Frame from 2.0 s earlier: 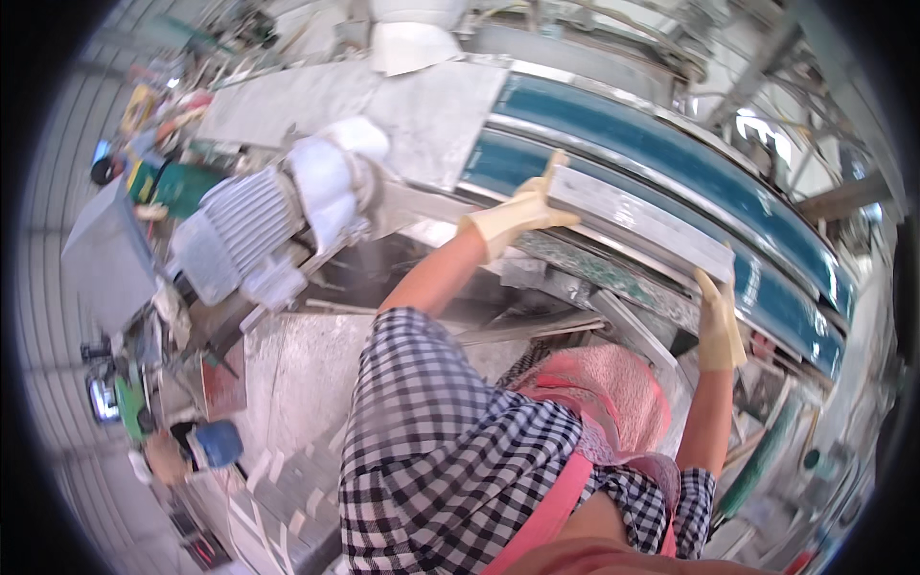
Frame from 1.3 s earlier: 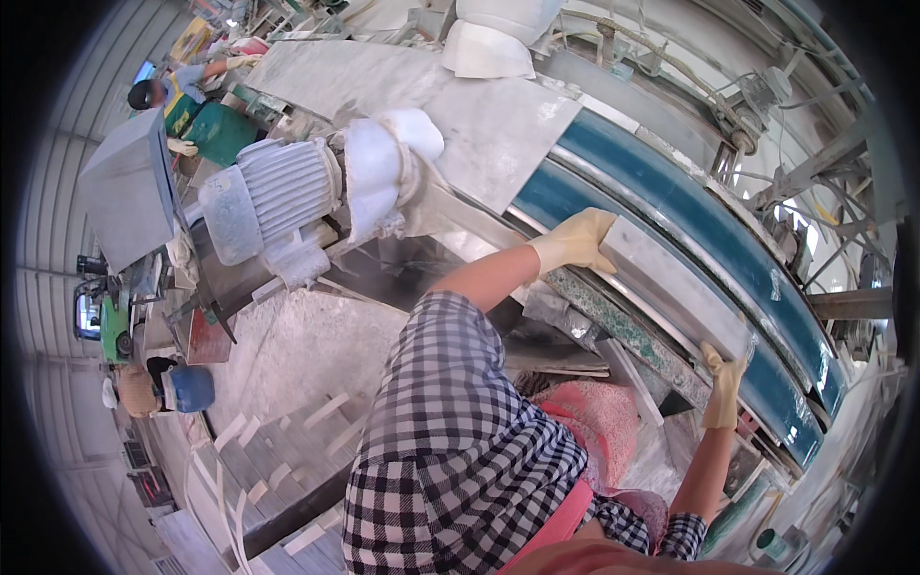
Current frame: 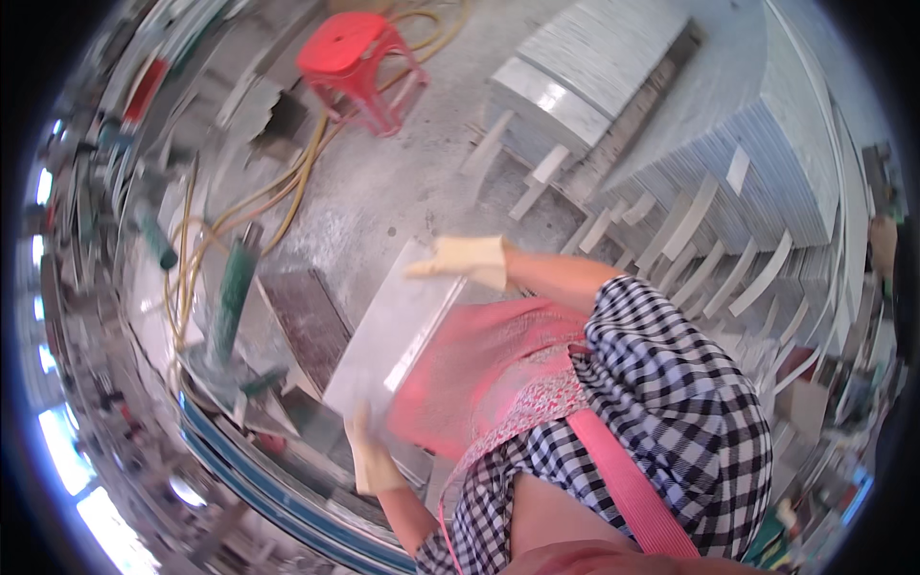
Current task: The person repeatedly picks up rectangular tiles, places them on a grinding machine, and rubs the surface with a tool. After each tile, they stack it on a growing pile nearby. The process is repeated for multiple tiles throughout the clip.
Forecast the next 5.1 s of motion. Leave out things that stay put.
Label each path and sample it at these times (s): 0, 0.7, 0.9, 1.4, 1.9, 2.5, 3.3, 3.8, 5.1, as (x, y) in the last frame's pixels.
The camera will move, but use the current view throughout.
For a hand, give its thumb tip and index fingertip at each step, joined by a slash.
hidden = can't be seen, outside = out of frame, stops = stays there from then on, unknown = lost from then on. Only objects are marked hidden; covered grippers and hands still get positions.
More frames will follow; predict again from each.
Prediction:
stack of white marble tiles: (394, 335) (506, 228) (507, 221) (516, 234) (489, 232) (482, 256) (479, 283) (483, 324) (483, 324)
single white marble tile: hidden hidden hidden hidden hidden hidden (478, 280) (465, 300) (460, 319)
left hand: (363, 400)/(351, 389) (456, 202)/(447, 190) (465, 190)/(455, 180) (477, 197)/(467, 193) (458, 207)/(447, 207) (469, 291)/(475, 295) (470, 305)/(477, 315) (468, 310)/(473, 306) (455, 328)/(462, 325)
right hand: (412, 274)/(423, 272) (559, 251)/(557, 260) (562, 242)/(558, 255) (562, 254)/(570, 277) (489, 263)/(503, 213) (491, 279)/(505, 236) (490, 299)/(509, 282) (479, 328)/(499, 311) (489, 339)/(508, 333)

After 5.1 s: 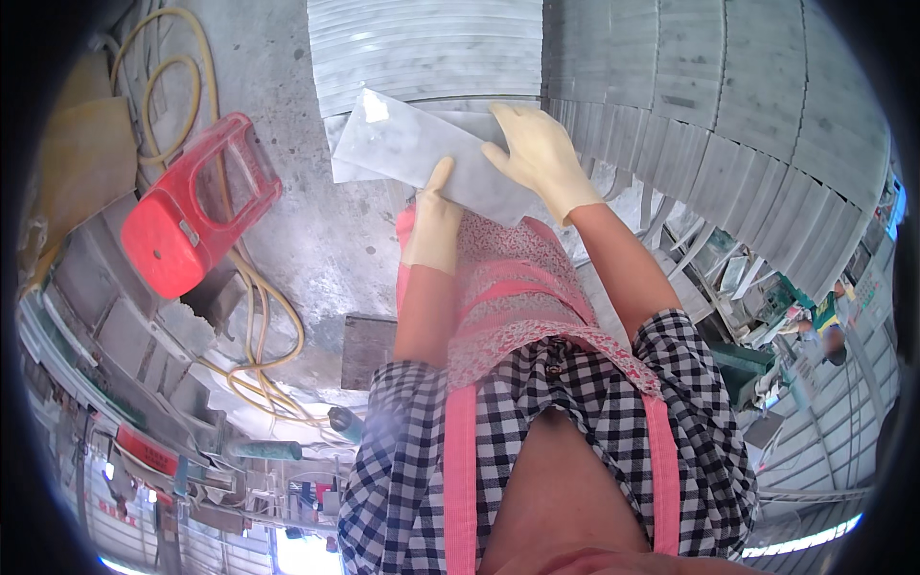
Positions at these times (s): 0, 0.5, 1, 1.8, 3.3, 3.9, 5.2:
stack of white marble tiles: (457, 126) (457, 126) (457, 126) (482, 137) (437, 144) (429, 145) (402, 201)
single white marble tile: (438, 155) (446, 159) (457, 166) (454, 166) (438, 145) stops
left hand: (442, 158)/(446, 146) (455, 160)/(453, 148) (462, 163)/(450, 144) (456, 163)/(457, 161) (340, 176)/(349, 171) (319, 148)/(339, 137) (460, 163)/(469, 160)
right hand: (490, 141)/(504, 115) (509, 157)/(513, 113) (506, 148)/(512, 110) (536, 139)/(534, 151) (536, 110)/(542, 102) (538, 110)/(534, 106) (519, 148)/(533, 160)

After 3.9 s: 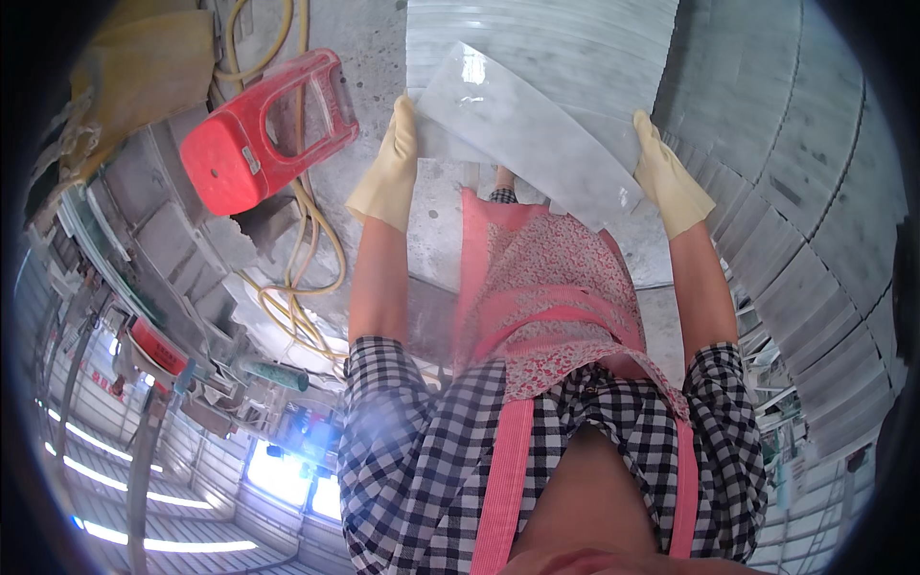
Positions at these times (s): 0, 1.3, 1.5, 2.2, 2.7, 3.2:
stack of white marble tiles: (525, 132) (483, 192) (483, 192) (483, 192) (483, 192) hidden
single white marble tile: (529, 135) (533, 136) (531, 134) (538, 199) (565, 248) (361, 282)
left hand: (405, 102)/(429, 94) (551, 159)/(560, 156) (547, 160)/(562, 162) (528, 176)/(529, 131) (538, 213)/(541, 165) (381, 225)/(397, 198)
right hand: (643, 126)/(639, 119) (614, 159)/(623, 175) (625, 159)/(635, 176) (603, 225)/(595, 223) (580, 197)/(546, 169) (385, 273)/(374, 239)

